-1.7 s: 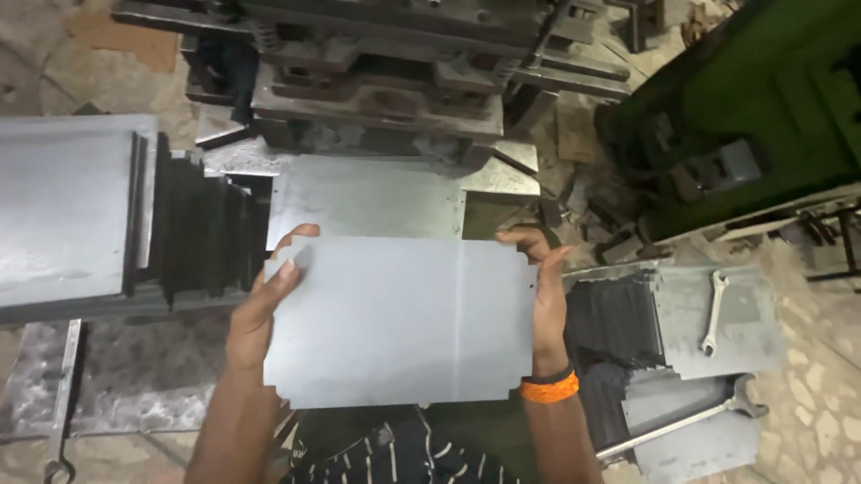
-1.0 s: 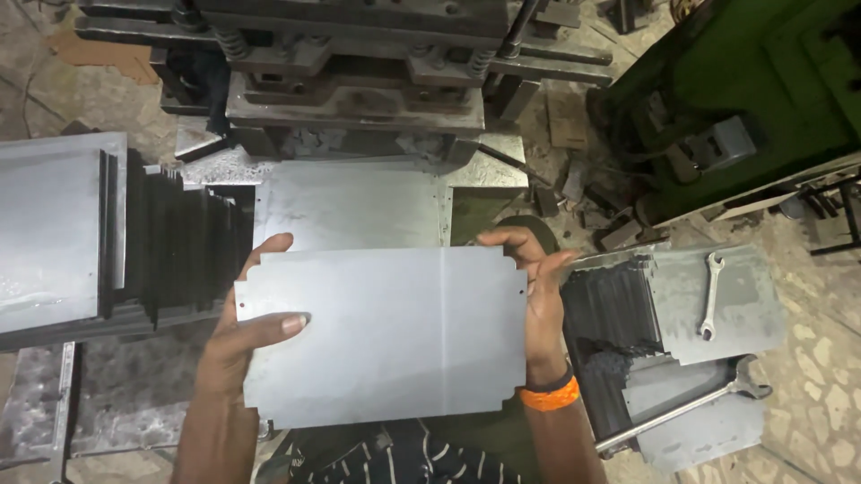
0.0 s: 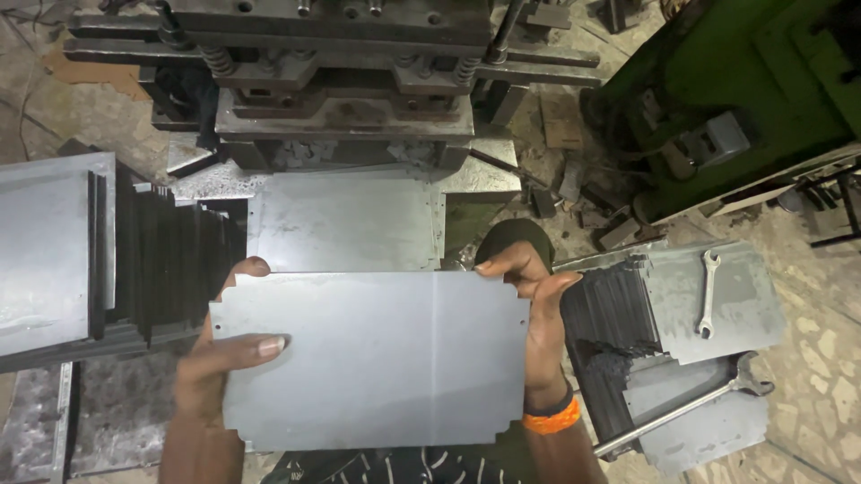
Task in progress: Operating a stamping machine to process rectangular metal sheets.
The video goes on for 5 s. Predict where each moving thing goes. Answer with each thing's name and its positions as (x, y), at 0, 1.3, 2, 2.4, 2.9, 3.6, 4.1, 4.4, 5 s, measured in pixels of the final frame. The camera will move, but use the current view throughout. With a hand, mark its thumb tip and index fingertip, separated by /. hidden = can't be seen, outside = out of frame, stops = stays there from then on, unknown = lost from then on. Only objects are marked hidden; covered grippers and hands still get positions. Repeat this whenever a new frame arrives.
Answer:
notched metal sheet: (370, 360) (397, 351) (415, 354) (419, 353) (403, 334) (347, 246) (449, 180) (322, 273) (356, 245)
notched metal sheet: hidden hidden hidden hidden hidden (370, 291) (337, 274) hidden hidden
left hand: (264, 352)/(266, 267) (299, 351)/(306, 252) (318, 353)/(334, 263) (317, 353)/(338, 265) (319, 321)/(325, 266) (300, 287)/(283, 278) (259, 260)/(276, 273) (183, 258)/(257, 243) (271, 219)/(254, 221)
right hand: (577, 283)/(487, 281) (567, 267)/(560, 227) (608, 268)/(534, 264) (613, 269)/(542, 265) (543, 235)/(496, 239) (448, 240)/(452, 229) (498, 205)/(521, 212) (341, 327)/(355, 308) (423, 232)/(438, 201)

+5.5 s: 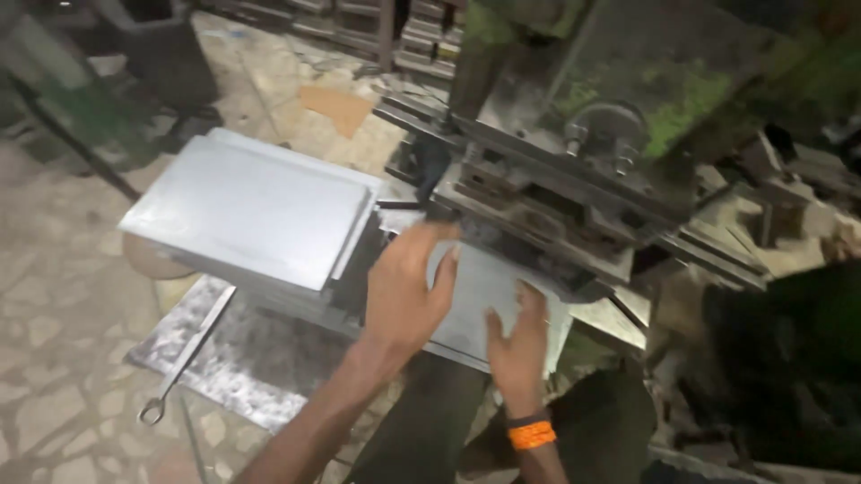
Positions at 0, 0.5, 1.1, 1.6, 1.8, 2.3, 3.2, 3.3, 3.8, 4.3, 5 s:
plain rectangular metal sheet: (245, 211) (258, 211) (278, 216) (278, 215) (279, 218) (277, 216) (248, 208) (256, 207) (255, 210) (257, 209) (249, 205)
left hand: (451, 259)/(451, 234) (351, 192)/(307, 150) (248, 184)/(201, 182) (214, 149)/(186, 167) (213, 150)/(181, 165) (236, 92)/(215, 105) (237, 134)/(168, 126) (234, 135)/(170, 130) (215, 133)/(189, 131) (189, 129)/(184, 126) (224, 78)/(218, 68)
right hand: (491, 317)/(517, 284) (414, 285)/(400, 275) (382, 252)/(375, 259) (370, 252)/(371, 264) (371, 253)/(370, 264) (362, 249)/(359, 260) (323, 239)/(330, 214) (298, 249)/(320, 219) (294, 264)/(316, 222) (298, 267)/(318, 222) (307, 266)/(319, 216)

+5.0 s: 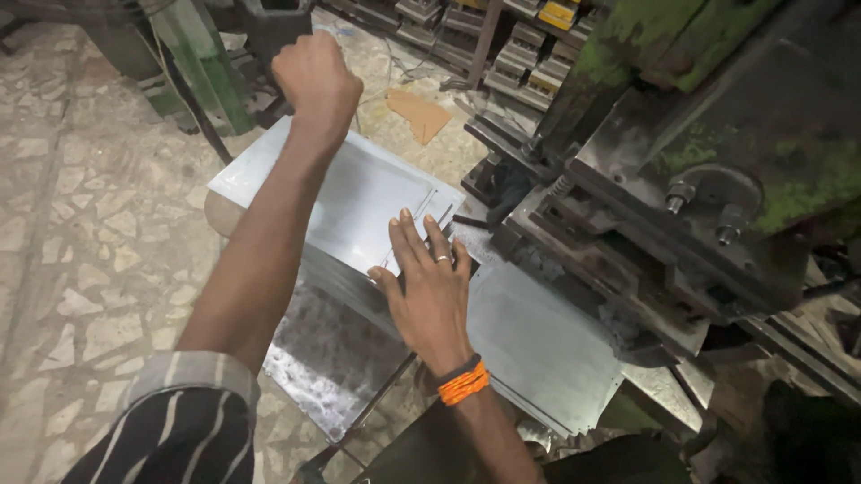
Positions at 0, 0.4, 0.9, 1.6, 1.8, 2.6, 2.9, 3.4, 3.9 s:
plain rectangular metal sheet: (334, 199) (336, 212) (335, 206) (316, 204) (318, 202) (317, 165) (479, 248) (571, 318) (645, 266)
left hand: (328, 73)/(324, 64) (286, 119)/(261, 126) (318, 129)/(284, 143) (316, 130)/(255, 110) (318, 134)/(269, 122) (259, 79)/(260, 55) (412, 215)/(407, 181) (498, 324)/(496, 295) (505, 347)/(515, 345)
right hand: (374, 268)/(394, 222) (378, 275)/(390, 233) (383, 282)/(385, 232) (384, 273)/(386, 231) (366, 260)/(377, 223) (396, 266)/(419, 216) (545, 324)/(542, 325) (583, 368)/(587, 385) (630, 278)/(618, 275)

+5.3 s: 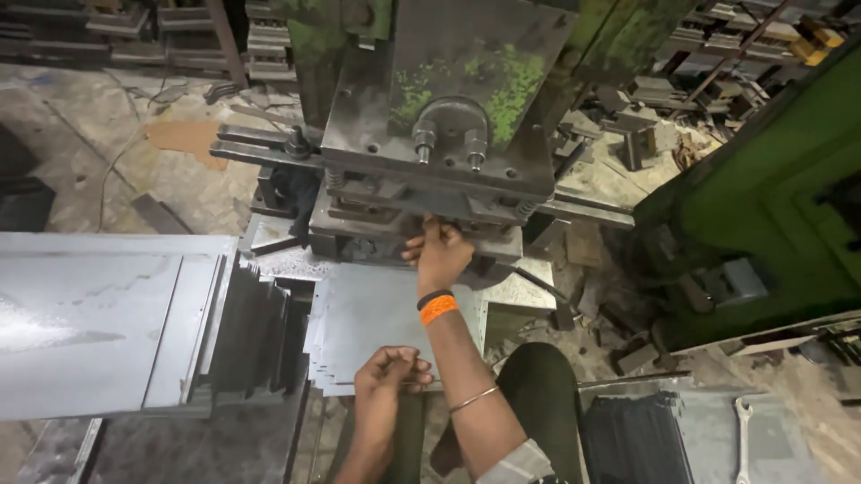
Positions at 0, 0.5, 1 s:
left hand: (407, 358)/(417, 357) (416, 355)/(423, 353) (225, 318)/(222, 304)

